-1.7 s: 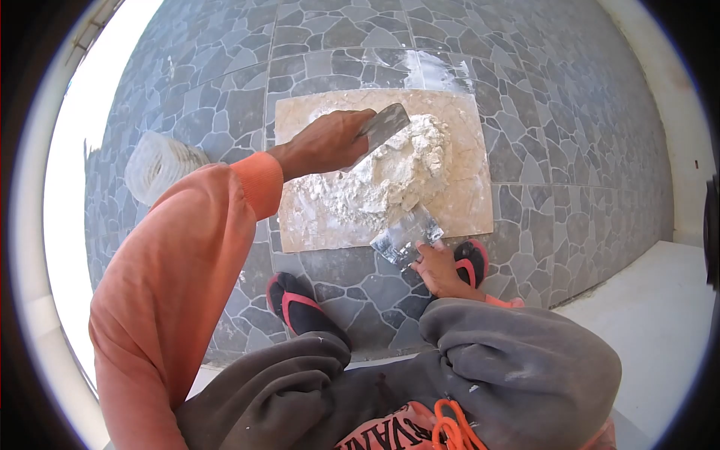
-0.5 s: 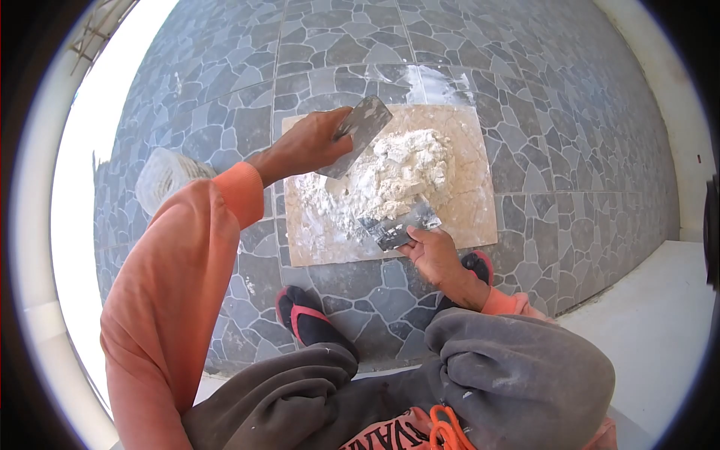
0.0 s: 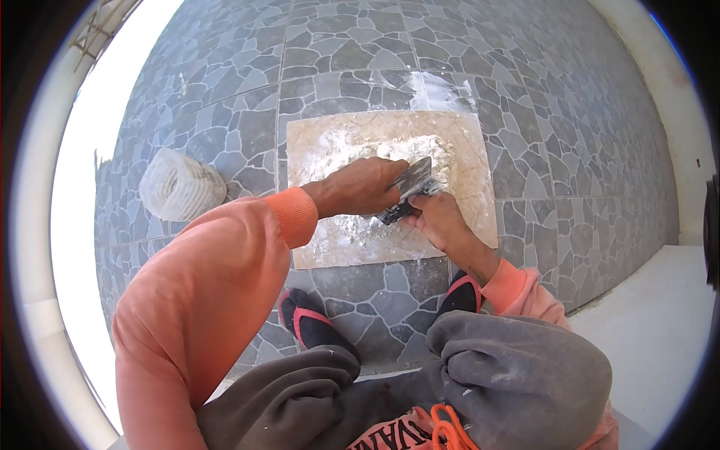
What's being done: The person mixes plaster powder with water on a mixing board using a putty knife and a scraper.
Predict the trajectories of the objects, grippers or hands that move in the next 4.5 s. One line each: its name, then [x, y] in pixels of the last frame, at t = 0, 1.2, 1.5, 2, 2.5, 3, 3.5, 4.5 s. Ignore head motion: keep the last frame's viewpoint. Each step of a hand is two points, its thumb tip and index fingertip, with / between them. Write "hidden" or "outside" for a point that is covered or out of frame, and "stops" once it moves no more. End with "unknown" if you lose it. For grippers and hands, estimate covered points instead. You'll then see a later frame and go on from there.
large gray metal scraper: [405, 183] [368, 151] [357, 141] [393, 183] [344, 145] [283, 139] [247, 200] [262, 239]
small dark shiny putty knife: [405, 204] [378, 238] [383, 228] [398, 203] [453, 152] [406, 121] [359, 95] [347, 154]
left hand: [395, 190]/[394, 180] [358, 154]/[367, 134] [351, 147]/[358, 130] [377, 193]/[381, 183] [340, 147]/[338, 142] [271, 143]/[274, 136] [234, 209]/[234, 194] [251, 249]/[250, 238]
right hand: [410, 197]/[404, 191] [387, 244]/[384, 234] [393, 232]/[388, 224] [404, 199]/[398, 194] [468, 162]/[463, 152] [428, 177]/[423, 167] [372, 83]/[362, 80] [358, 139]/[342, 148]

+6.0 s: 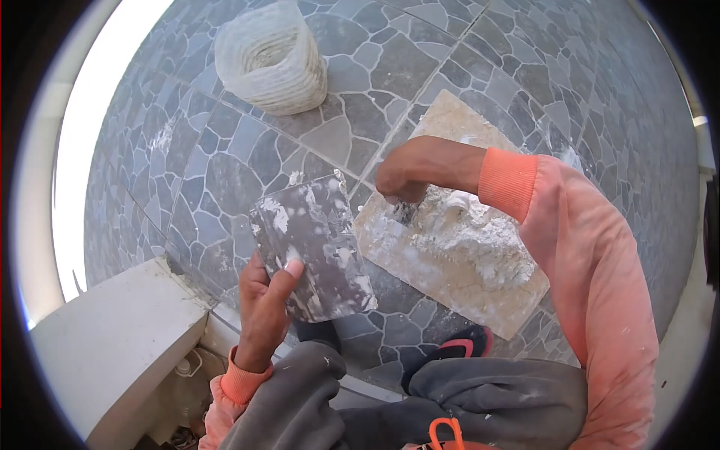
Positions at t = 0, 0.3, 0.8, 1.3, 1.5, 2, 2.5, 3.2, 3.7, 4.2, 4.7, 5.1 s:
large gray metal scraper: [313, 247] [338, 242] [383, 238] [462, 229] [525, 191] [546, 192] [524, 203] [500, 195] [491, 201] [489, 199] [499, 206] [509, 221]
small dark shiny putty knife: [405, 210] [454, 212] [526, 249] [523, 245] [544, 237] [525, 279] [536, 285] [537, 229] [525, 277] [523, 283] [526, 272] [521, 269]
left hand: [295, 265]/[296, 234] [321, 254]/[321, 224] [367, 247]/[368, 217] [484, 219]/[454, 202] [549, 189]/[515, 172] [567, 188]/[551, 177] [542, 201]/[525, 186] [517, 191]/[504, 178] [507, 197]/[494, 184] [506, 192]/[493, 177] [514, 203]/[501, 188] [525, 221]/[512, 201]
right hand: [419, 190]/[412, 194] [488, 221]/[483, 224] [548, 260]/[536, 250] [533, 260]/[525, 250] [552, 259]/[548, 242] [506, 299]/[513, 279] [531, 298]/[532, 287] [541, 251]/[538, 243] [506, 297]/[510, 276] [513, 300]/[515, 286] [525, 290]/[528, 284] [524, 289]/[526, 278]

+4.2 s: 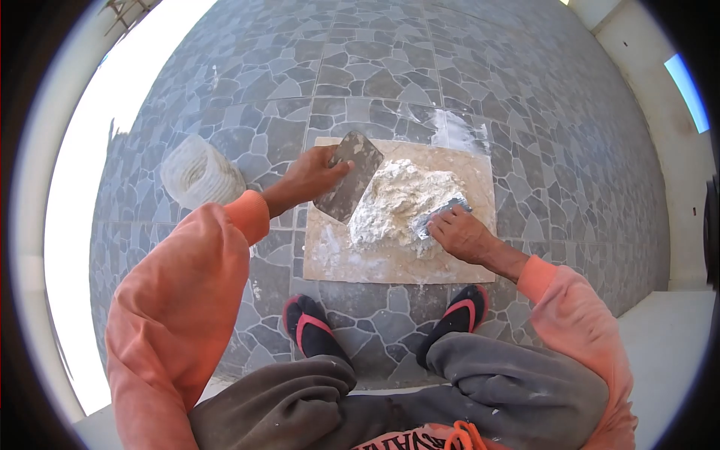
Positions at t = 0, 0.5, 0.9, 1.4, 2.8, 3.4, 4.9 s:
large gray metal scraper: [348, 177] [359, 177] [369, 179] [464, 191] [447, 188] [442, 180] [443, 194]
small dark shiny putty knife: [439, 218] [430, 208] [430, 210] [461, 216] [462, 204] [458, 199] [468, 193]
left hand: [349, 164]/[346, 164] [360, 166]/[357, 167] [372, 170]/[367, 168] [457, 198]/[447, 193] [441, 202]/[433, 192] [439, 196]/[429, 191] [439, 207]/[433, 196]
right hand: [442, 236]/[435, 225] [441, 220]/[441, 215] [443, 222]/[439, 213] [461, 202]/[456, 208] [466, 210]/[458, 207] [458, 213]/[459, 225] [470, 205]/[471, 219]

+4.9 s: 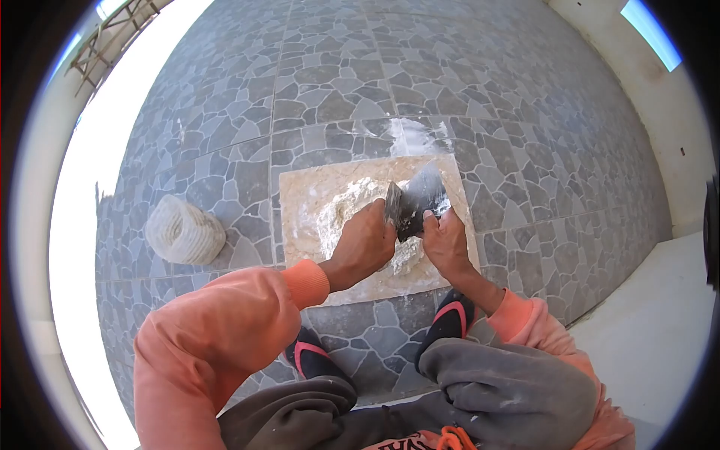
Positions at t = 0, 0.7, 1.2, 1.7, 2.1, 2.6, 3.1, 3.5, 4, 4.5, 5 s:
large gray metal scraper: [393, 209] [375, 207] [354, 225] [346, 233] [349, 244] [367, 218] [374, 217] [369, 210] [367, 220] [366, 228] [376, 228]
small dark shiny putty knife: [422, 201] [443, 195] [407, 243] [394, 252] [381, 242] [392, 218] [393, 222] [400, 225] [399, 233] [406, 231] [394, 247]
left hand: [391, 223]/[383, 214] [358, 222]/[360, 213] [333, 236]/[342, 232] [335, 249]/[343, 241] [332, 258]/[339, 250] [350, 234]/[350, 222] [359, 223]/[363, 220] [354, 218]/[359, 215] [354, 225]/[362, 219] [353, 236]/[366, 225] [365, 235]/[377, 224]
right hand: [425, 213]/[431, 226] [463, 209]/[461, 202] [445, 256]/[428, 242] [430, 264]/[415, 256] [411, 252]/[402, 247] [412, 227]/[407, 221] [409, 231]/[408, 224] [421, 238]/[421, 231] [417, 254]/[409, 241] [430, 243]/[416, 231] [427, 255]/[411, 243]

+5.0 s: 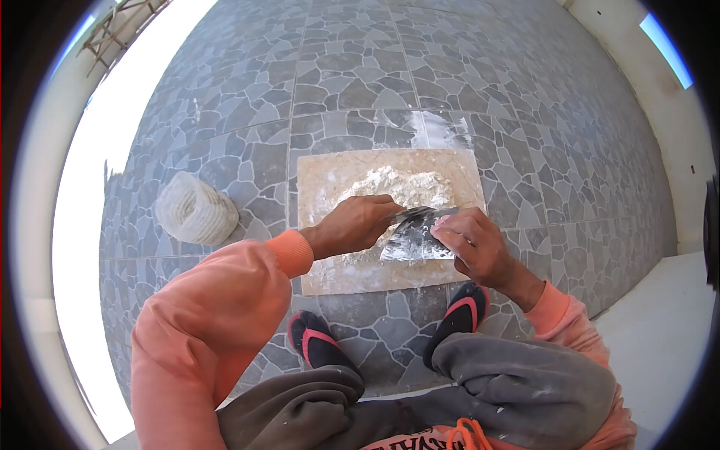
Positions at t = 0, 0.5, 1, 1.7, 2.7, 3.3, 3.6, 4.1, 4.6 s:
large gray metal scraper: [401, 216] [368, 207] [369, 211] [388, 241] [368, 196] [384, 198] [356, 201] [316, 205] [302, 238]
small dark shiny putty knife: [421, 235] [459, 213] [432, 232] [401, 218] [447, 206] [434, 215] [438, 214] [479, 238] [465, 239]
left hand: [389, 222]/[401, 212] [347, 214]/[361, 208] [354, 227]/[363, 218] [365, 253]/[374, 248] [357, 192]/[368, 183] [375, 200]/[391, 199] [366, 185]/[380, 180] [310, 204]/[312, 193] [297, 234]/[298, 226]
right hand: [452, 245]/[438, 231] [488, 224]/[479, 215] [467, 245]/[452, 234] [432, 229]/[423, 223] [462, 209]/[466, 204] [451, 216]/[453, 209] [452, 212]/[455, 207] [491, 230]/[486, 225] [474, 233]/[471, 227]

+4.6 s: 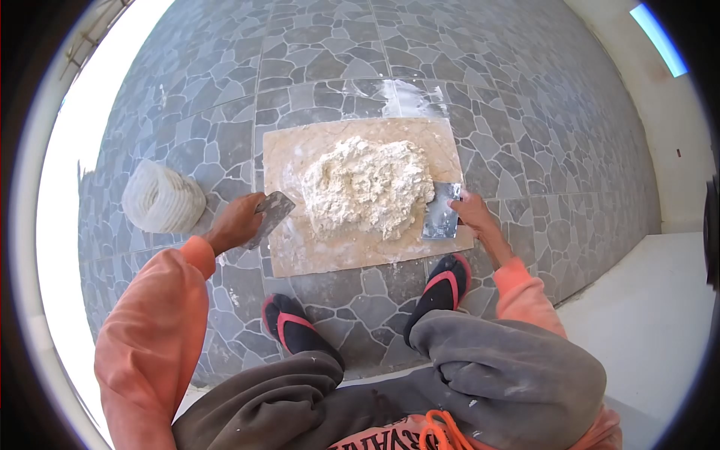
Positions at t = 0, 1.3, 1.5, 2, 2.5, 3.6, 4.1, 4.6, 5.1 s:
large gray metal scraper: [268, 217] [270, 233] [270, 248] [267, 254] stops
small dark shiny putty knife: [442, 210] [403, 191] [394, 199] [394, 177] [406, 191] [408, 195] [417, 189] [427, 147] [429, 173]
translucent ribbed plastic water container: [163, 198] [163, 198] [163, 198] [163, 198] [163, 198] [158, 201] [167, 168] [296, 198] [325, 197]
left hand: [262, 213]/[262, 205] [264, 229]/[266, 221] [265, 243]/[267, 232] [253, 236]/[246, 203] [153, 213]/[140, 199] [166, 204]/[163, 210] [155, 193]/[148, 195] [280, 223]/[253, 199] [314, 228]/[288, 196]
right hand: [451, 203]/[448, 197] [408, 205]/[398, 196] [413, 206]/[401, 198] [412, 190]/[407, 186] [423, 200]/[409, 193] [428, 205]/[423, 201] [437, 197]/[428, 194] [454, 153]/[442, 146] [455, 181]/[447, 176]

